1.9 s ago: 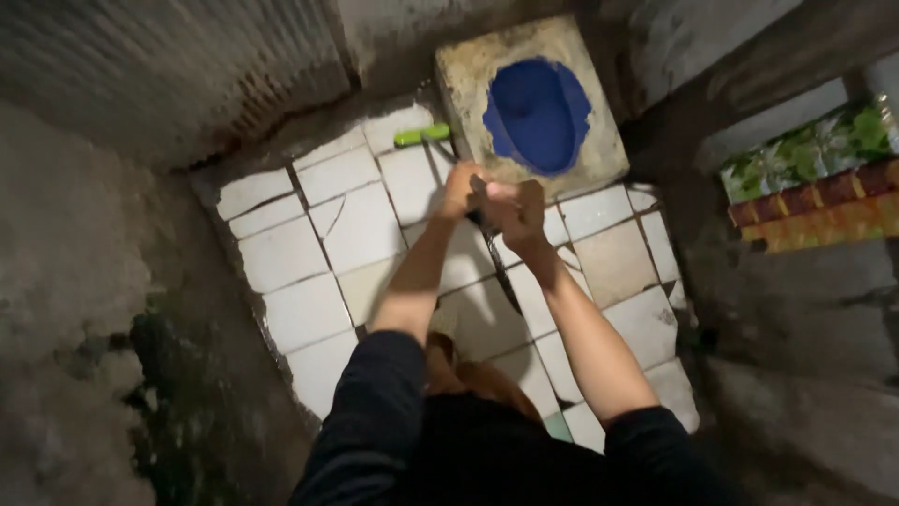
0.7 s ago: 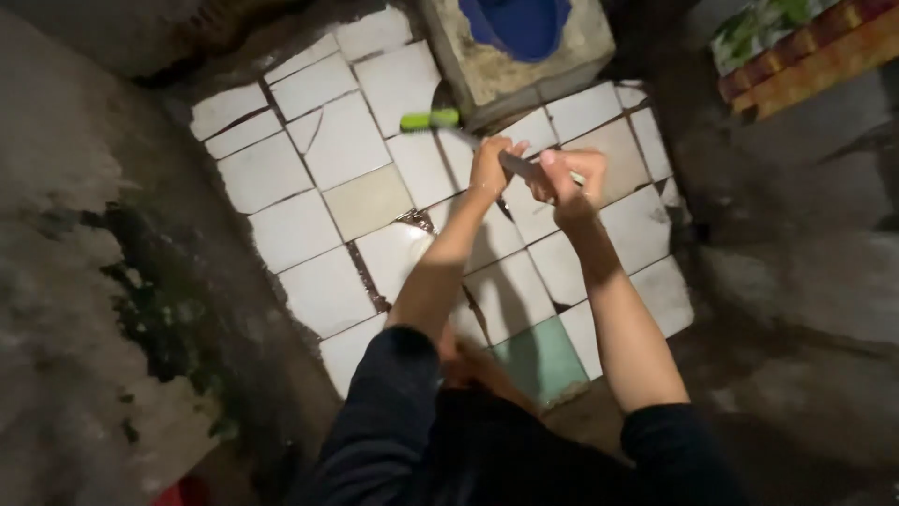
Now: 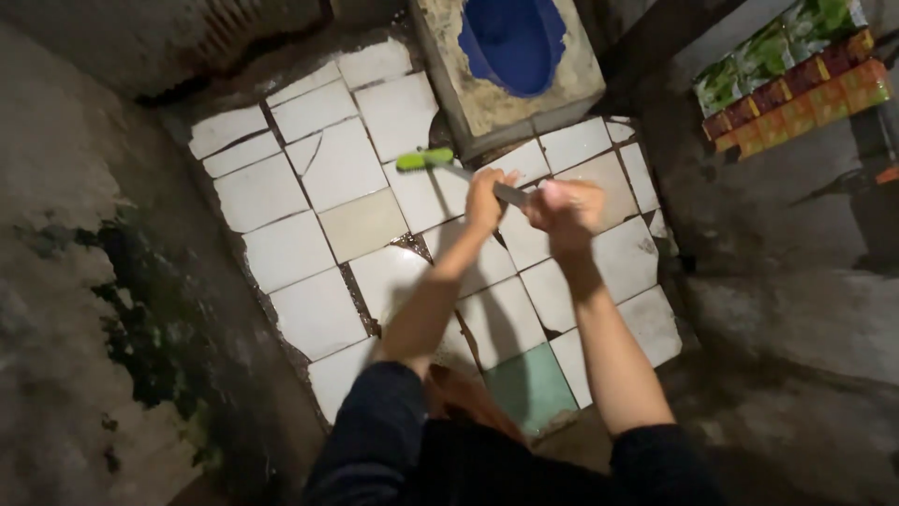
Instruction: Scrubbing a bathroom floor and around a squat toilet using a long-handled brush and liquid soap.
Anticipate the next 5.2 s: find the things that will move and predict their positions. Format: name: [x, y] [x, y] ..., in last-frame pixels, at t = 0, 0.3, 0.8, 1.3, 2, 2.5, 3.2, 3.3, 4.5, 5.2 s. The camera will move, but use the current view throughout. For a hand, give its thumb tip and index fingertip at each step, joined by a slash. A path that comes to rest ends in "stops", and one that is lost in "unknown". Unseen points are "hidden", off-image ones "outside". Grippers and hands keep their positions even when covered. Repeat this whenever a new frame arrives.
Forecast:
long-handled scrub brush with green head: [464, 174] [462, 165] [448, 164] [439, 163] [401, 185] [377, 218] [268, 236] [260, 236] [366, 218] [443, 214]
left hand: [518, 175]/[497, 190] [519, 154]/[511, 163] [493, 147]/[495, 150] [491, 149]/[492, 147] [448, 162]/[442, 176] [421, 189]/[419, 185] [305, 208]/[322, 214] [284, 212]/[297, 221] [416, 184]/[414, 202] [489, 191]/[491, 190]
right hand: [555, 183]/[560, 218] [549, 134]/[555, 177] [509, 110]/[505, 142] [499, 114]/[501, 143] [462, 136]/[479, 175] [397, 171]/[432, 194] [273, 230]/[300, 255] [286, 236]/[310, 267] [430, 183]/[432, 203] [540, 134]/[532, 176]

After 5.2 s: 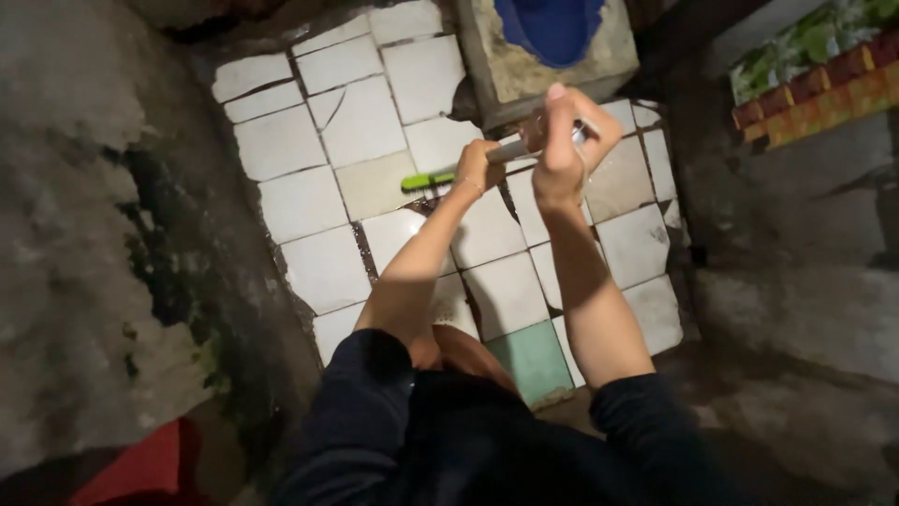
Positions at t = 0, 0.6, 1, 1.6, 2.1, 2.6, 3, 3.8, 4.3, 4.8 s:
long-handled scrub brush with green head: [452, 173] [531, 149] [541, 170] [548, 124] [576, 102] [616, 85] [632, 94] [687, 100] [714, 115] [727, 106]
left hand: [502, 159]/[504, 159] [571, 165]/[555, 174] [585, 177]/[577, 188] [575, 158]/[576, 160] [609, 149]/[597, 153] [635, 131]/[614, 137] [646, 139]/[626, 142] [721, 120]/[715, 114] [734, 117]/[735, 112] [733, 130]/[743, 118]
right hand: [559, 86]/[546, 131] [634, 140]/[608, 165] [689, 112]/[657, 149] [668, 99]/[633, 124] [701, 95]/[661, 112] [693, 88]/[655, 103] [693, 103]/[659, 114] [875, 34]/[834, 52] outside/[881, 60] outside/[885, 78]

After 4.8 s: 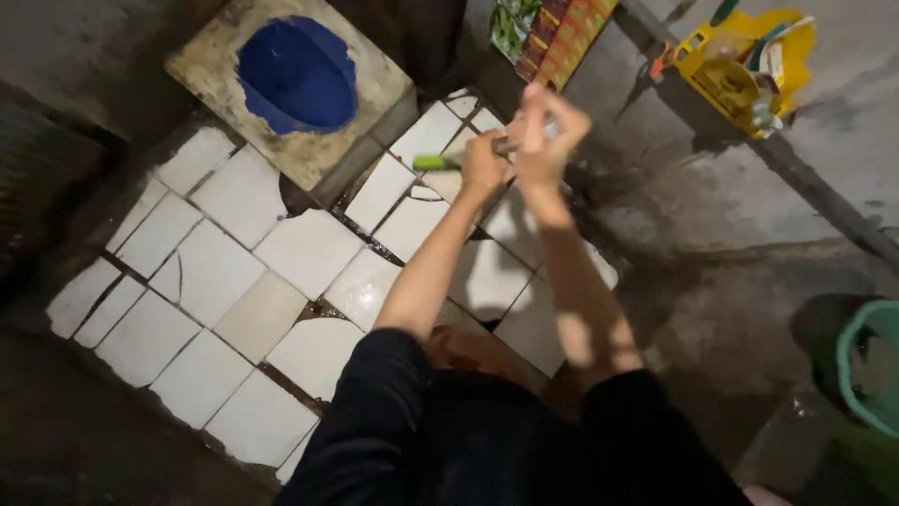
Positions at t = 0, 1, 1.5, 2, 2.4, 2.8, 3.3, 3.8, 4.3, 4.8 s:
long-handled scrub brush with green head: [459, 159] [500, 225] [485, 226] [464, 224] [367, 252] [256, 327] [182, 392] [87, 449] [62, 474] [105, 447]
left hand: [503, 151]/[506, 134] [548, 216]/[552, 211] [535, 210]/[542, 200] [521, 204]/[525, 199] [422, 226]/[419, 244] [310, 275]/[317, 290] [236, 321]/[248, 336] [149, 370]/[155, 378] [75, 397]/[113, 396] [125, 371]/[154, 375]
right hand: [534, 95]/[530, 102] [602, 183]/[586, 222] [582, 153]/[571, 193] [560, 176]/[553, 217] [412, 252]/[430, 278] [269, 315]/[291, 332] [168, 362]/[201, 371] [24, 443]/[71, 433] outside/[25, 430] [52, 399]/[84, 396]

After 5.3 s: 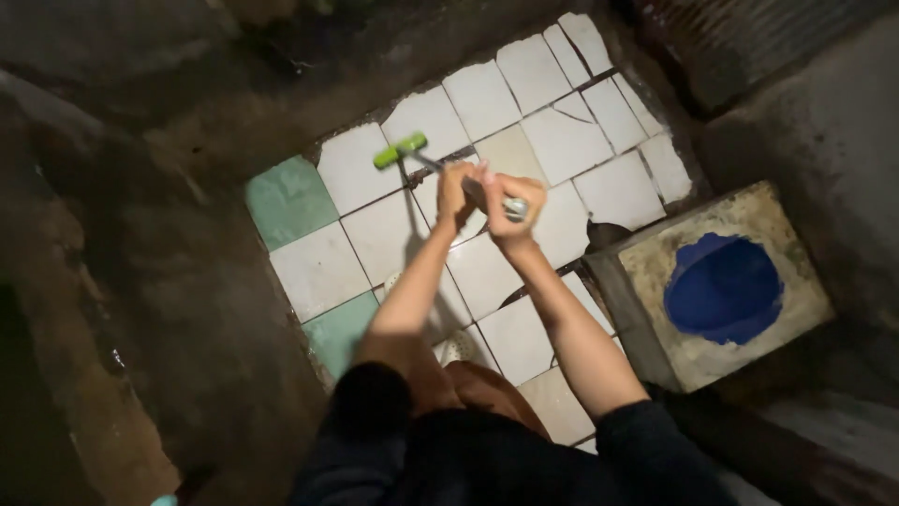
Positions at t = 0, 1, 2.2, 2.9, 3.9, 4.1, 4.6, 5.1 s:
long-handled scrub brush with green head: [437, 167] [453, 181] [459, 183] [425, 227] [382, 230] [365, 209] [320, 221] [303, 227]
left hand: [486, 164]/[471, 185] [516, 185]/[499, 193] [513, 166]/[511, 180] [477, 189]/[477, 197] [426, 186]/[429, 201] [419, 191]/[415, 202] [381, 203]/[372, 222] [365, 208]/[356, 232]
right hand: [493, 177]/[489, 197] [502, 159]/[493, 186] [506, 148]/[504, 183] [477, 150]/[474, 186] [419, 181]/[432, 212] [412, 208]/[405, 220] [365, 234]/[374, 255] [344, 241]/[350, 260]

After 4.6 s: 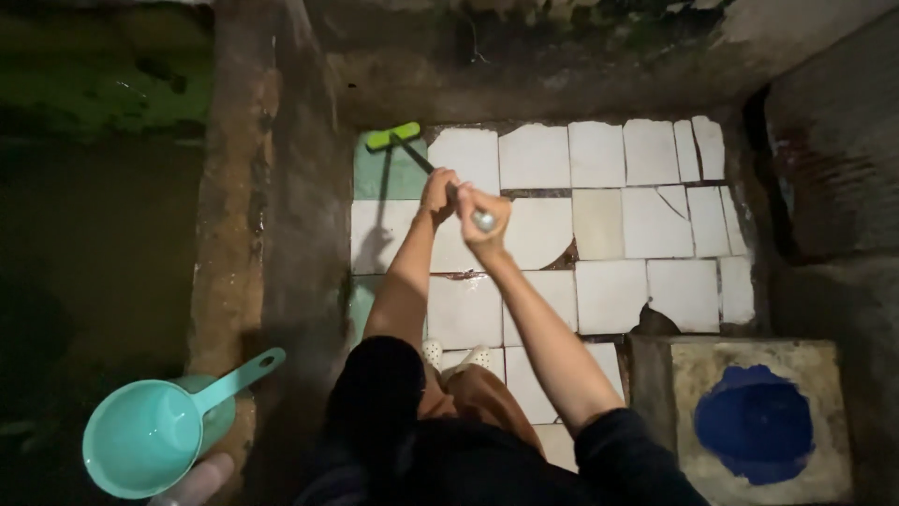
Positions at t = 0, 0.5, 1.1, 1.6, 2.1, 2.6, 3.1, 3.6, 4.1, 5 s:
long-handled scrub brush with green head: [426, 166] [409, 163] [415, 170] [395, 173] [398, 178] [398, 205] [405, 226] [448, 239] [488, 219] [552, 200]
left hand: [475, 182]/[457, 193] [458, 178]/[437, 195] [458, 183]/[442, 191] [438, 176]/[428, 193] [442, 161]/[434, 174] [443, 172]/[439, 179] [449, 190]/[449, 195] [491, 208]/[487, 211] [537, 208]/[523, 223] [588, 223]/[573, 223]
right hand: [472, 195]/[465, 218] [452, 191]/[443, 210] [443, 199]/[450, 218] [430, 182]/[425, 204] [449, 159]/[442, 184] [429, 133]/[439, 164] [446, 136]/[457, 174] [484, 165]/[495, 204] [554, 193]/[552, 221] [605, 227]/[600, 242]

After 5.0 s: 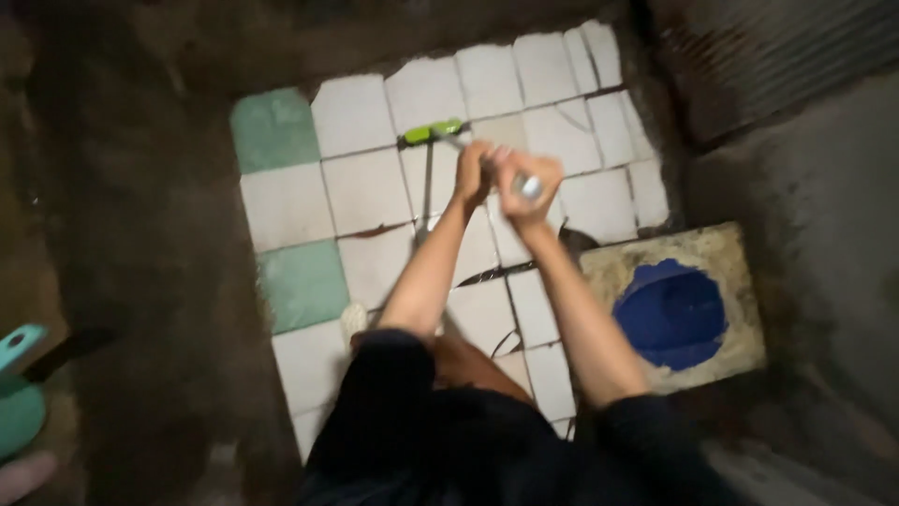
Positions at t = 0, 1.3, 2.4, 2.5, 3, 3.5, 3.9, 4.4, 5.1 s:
long-handled scrub brush with green head: [458, 143] [555, 144] [526, 104] [536, 91] [594, 135] [614, 180] [695, 196] [834, 241] [796, 261]
left hand: [504, 159]/[491, 163] [592, 162]/[588, 165] [581, 122]/[573, 135] [582, 114]/[570, 130] [632, 159]/[613, 171] [635, 224]/[626, 225] [721, 247]/[686, 238] [837, 310]/[789, 291] [766, 311]/[741, 298]
right hand: [506, 154]/[507, 171] [646, 120]/[625, 145] [636, 82]/[621, 117] [616, 98]/[600, 125] [672, 152]/[650, 168] [703, 195]/[677, 215] [790, 259]/[751, 270] outside/[896, 387] [825, 315]/[794, 319]

